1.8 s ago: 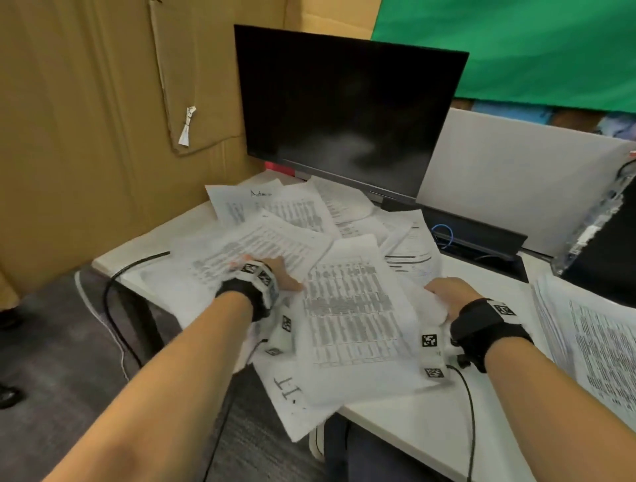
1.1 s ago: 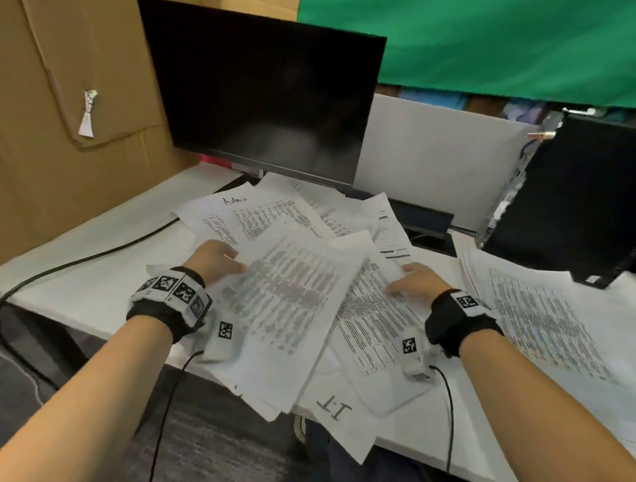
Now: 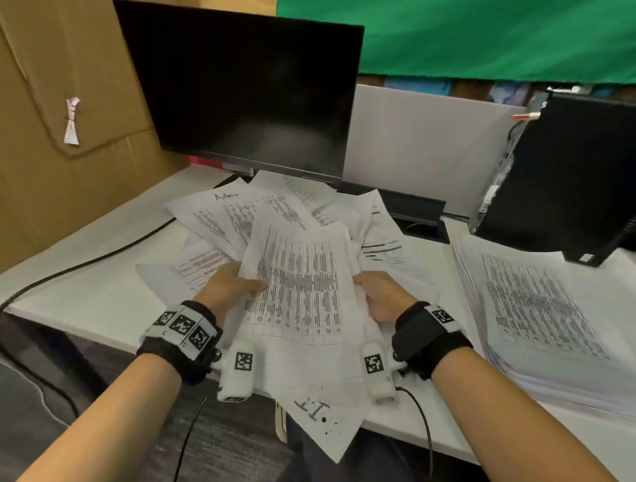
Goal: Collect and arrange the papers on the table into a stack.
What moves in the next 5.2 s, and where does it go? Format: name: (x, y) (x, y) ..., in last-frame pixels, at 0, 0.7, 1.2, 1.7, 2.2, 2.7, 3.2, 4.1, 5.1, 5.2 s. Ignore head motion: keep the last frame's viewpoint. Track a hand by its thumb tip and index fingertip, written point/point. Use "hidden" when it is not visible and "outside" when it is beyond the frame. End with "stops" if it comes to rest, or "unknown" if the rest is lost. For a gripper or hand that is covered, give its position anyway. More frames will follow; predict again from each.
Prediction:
stack of printed papers: (298, 288) (358, 126) (341, 181) (323, 247) (323, 254) (320, 264) (324, 263) (330, 267) stops
printed sheet marked Admin: (243, 214) (243, 214) (243, 214) (243, 214) (248, 214) (292, 112) (324, 255) (333, 257) hidden hidden
left hand: (270, 282)/(264, 274) (283, 115)/(267, 86) (305, 163)/(302, 157) (282, 232)/(268, 244) (255, 237)/(235, 240) (272, 98)/(265, 103) (274, 239)/(254, 242) (233, 252)/(221, 245) (295, 255)/(266, 240) (303, 262)/(274, 246)
right hand: (353, 279)/(343, 282) (394, 125)/(393, 107) (367, 165)/(369, 160) (338, 269)/(340, 263) (349, 270)/(355, 269) (351, 273)/(350, 270) (364, 244)/(361, 259) (360, 271)/(361, 267) (370, 242)/(361, 256) (357, 254)/(360, 257)

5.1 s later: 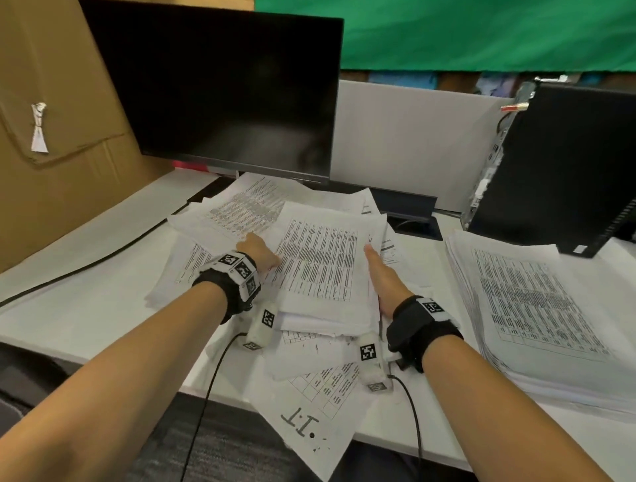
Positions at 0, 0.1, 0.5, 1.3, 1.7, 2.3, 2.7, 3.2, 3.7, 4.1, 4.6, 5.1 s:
stack of printed papers: (320, 266) (323, 270) (321, 269) (314, 270) (259, 334) (259, 334) (259, 334) (302, 295) (297, 273) (307, 268) (337, 79) (350, 105)
bunch of loose printed sheets: (243, 211) (243, 211) (242, 214) (236, 200) (208, 70) (195, 245) (130, 255) (252, 150) (299, 268) hidden hidden hidden
left hand: (283, 259)/(252, 245) (292, 266)/(261, 251) (205, 236)/(163, 235) (197, 198)/(198, 204) (112, 40)/(117, 52) (134, 278)/(151, 277) (78, 264)/(87, 273) (174, 151)/(180, 164) (267, 255)/(249, 242) (291, 259)/(282, 243) (296, 107)/(293, 96) (322, 87)/(314, 77)
right hand: (360, 243)/(351, 257) (347, 256)/(350, 258) (349, 275)/(351, 263) (344, 277)/(346, 267) (301, 192)/(294, 226) (273, 231)/(269, 230) (315, 192)/(320, 201) (344, 250)/(365, 248) (335, 261)/(333, 255) (328, 258)/(336, 246) (373, 133)/(380, 138) (388, 105)/(397, 104)

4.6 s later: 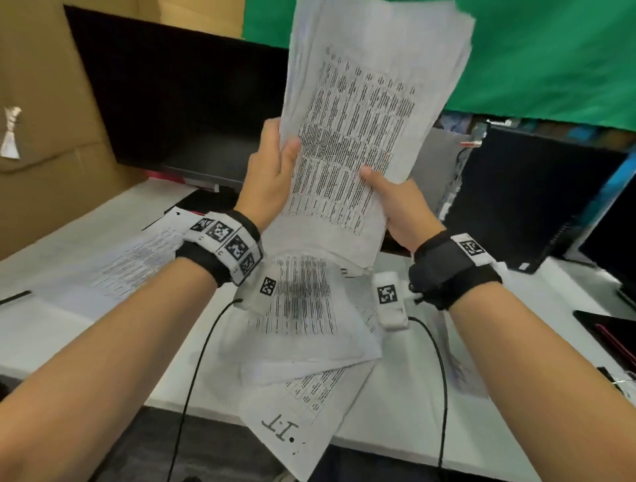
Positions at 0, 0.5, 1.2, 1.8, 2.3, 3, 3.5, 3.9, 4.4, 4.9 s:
stack of printed papers: (350, 139) (358, 162) (377, 197) (453, 243) (484, 318) (489, 307) stops
printed sheet marked IT: (303, 407) (303, 407) (303, 407) (303, 407) (303, 407) (303, 407) (372, 284) (367, 293) (374, 307) (369, 316)
small pile of printed sheets: (293, 303) (293, 303) (293, 303) (293, 303) (293, 303) (317, 293) (304, 300) (309, 306) (313, 291) (305, 305)
single printed sheet: hidden hidden hidden (331, 226) (331, 226) (331, 226) (331, 226) (331, 226) (331, 226) (304, 227)
left hand: (291, 137)/(287, 127) (316, 124)/(309, 113) (308, 148)/(312, 134) (411, 243)/(415, 236) (427, 277)/(406, 258) (263, 287)/(254, 284) (248, 284)/(241, 278) (249, 284)/(244, 276) (249, 285)/(253, 279) (242, 256)/(229, 255)
right hand: (357, 164)/(361, 167) (373, 143)/(378, 140) (378, 179)/(386, 180) (486, 255)/(484, 257) (507, 291)/(523, 280) (372, 304)/(377, 291) (374, 285)/(372, 280) (364, 283)/(363, 276) (404, 269)/(396, 273) (387, 278)/(391, 280)

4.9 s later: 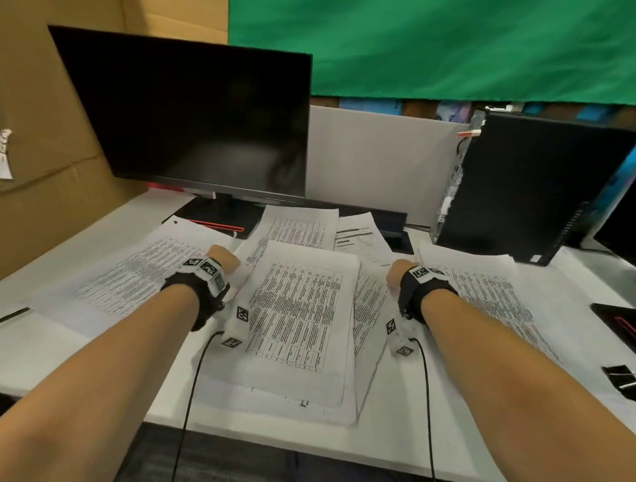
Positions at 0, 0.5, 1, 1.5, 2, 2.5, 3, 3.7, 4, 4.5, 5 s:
printed sheet marked IT: (370, 318) (369, 318) (413, 267) (434, 266) (434, 266) (434, 266) (427, 289) (474, 129) (355, 240) (353, 254) (365, 229)
form sheet with bold lines: (360, 238) (368, 244) (398, 160) (406, 179) (367, 282) (348, 280) (312, 327) (312, 327) (312, 327) hidden hidden
printed table sheet: (134, 276) (134, 276) (134, 276) (134, 276) (130, 281) (269, 234) (394, 268) (353, 273) (343, 300) hidden hidden
small pile of printed sheets: (293, 318) (293, 318) (293, 318) (293, 318) (293, 318) (293, 318) (293, 318) (293, 318) (359, 344) (368, 338) hidden
single printed sheet: (296, 231) (318, 189) (328, 226) (342, 286) (342, 286) hidden hidden hidden hidden hidden hidden
left hand: (235, 263)/(224, 262) (260, 171)/(267, 161) (252, 243)/(258, 237) (282, 310)/(263, 297) (206, 299)/(194, 280) (274, 249)/(265, 245) (389, 249)/(372, 268) (290, 295)/(288, 288) (289, 284)/(294, 284) (303, 267)/(307, 251) (349, 145)/(324, 124)
right hand: (388, 278)/(393, 279) (389, 273)/(392, 276) (437, 206)/(432, 205) (485, 156)/(468, 149) (391, 312)/(386, 306) (394, 321)/(382, 305) (432, 279)/(440, 278) (508, 155)/(499, 158) (387, 257)/(390, 260) (380, 265)/(381, 259) (411, 161)/(416, 154)

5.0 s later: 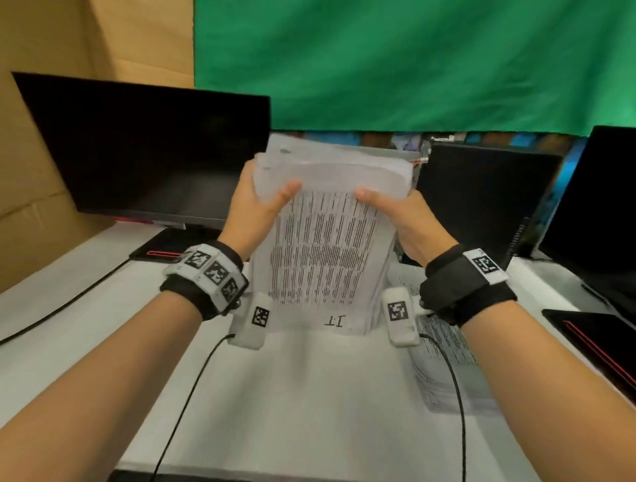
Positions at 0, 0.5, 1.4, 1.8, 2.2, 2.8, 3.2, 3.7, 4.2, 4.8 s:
stack of printed papers: (447, 353) (447, 353) (447, 353) (447, 353) (447, 353) (447, 353) (447, 353) (475, 328) (412, 256) (361, 260)
printed sheet marked IT: (320, 253) (332, 248) (331, 244) (323, 240) (316, 295) (367, 274) (451, 298) (443, 322) (381, 251) (346, 254)
left hand: (299, 178)/(278, 159) (285, 194)/(279, 186) (275, 252)/(279, 250) (274, 255)/(272, 260) (279, 282)/(274, 306) (347, 302)/(343, 274) (413, 279)/(390, 276) (405, 312)/(398, 319) (329, 249)/(328, 235) (319, 187)/(308, 176)
right hand: (356, 190)/(365, 183) (380, 209)/(381, 202) (358, 250)/(362, 243) (336, 267)/(346, 268) (335, 312)/(339, 311) (402, 297)/(396, 285) (488, 299)/(488, 301) (458, 349)/(459, 340) (404, 268)/(396, 259) (378, 213)/(378, 202)

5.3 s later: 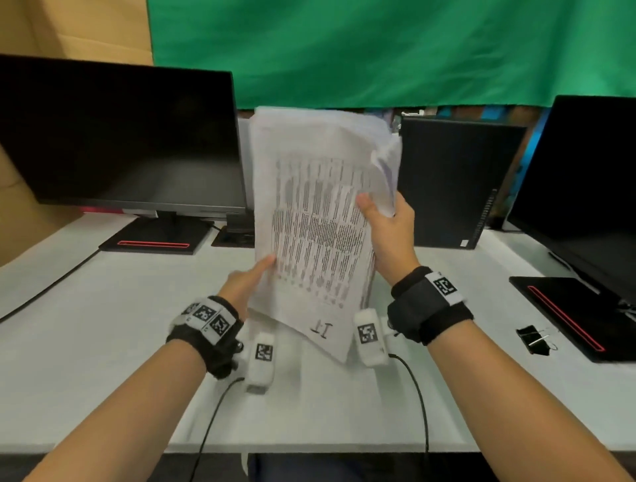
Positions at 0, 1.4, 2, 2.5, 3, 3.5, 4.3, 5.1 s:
stack of printed papers: (316, 231) (295, 294) (297, 297) (293, 296) (280, 295) (283, 291) (287, 250) (297, 243)
printed sheet marked IT: (316, 231) (300, 293) (299, 294) (298, 292) hidden hidden hidden hidden
creased printed sheet: hidden hidden (406, 214) (395, 135) (299, 288) (299, 288) (299, 257) (306, 261)
left hand: (277, 249)/(265, 267) (236, 289)/(234, 298) (236, 289)/(231, 301) (226, 281)/(232, 303) unknown
right hand: (360, 196)/(365, 187) (379, 280)/(373, 283) (471, 175)/(455, 183) (382, 230)/(386, 235) (378, 286)/(379, 285) (364, 284)/(373, 281) (363, 244)/(359, 234) (357, 249)/(354, 237)

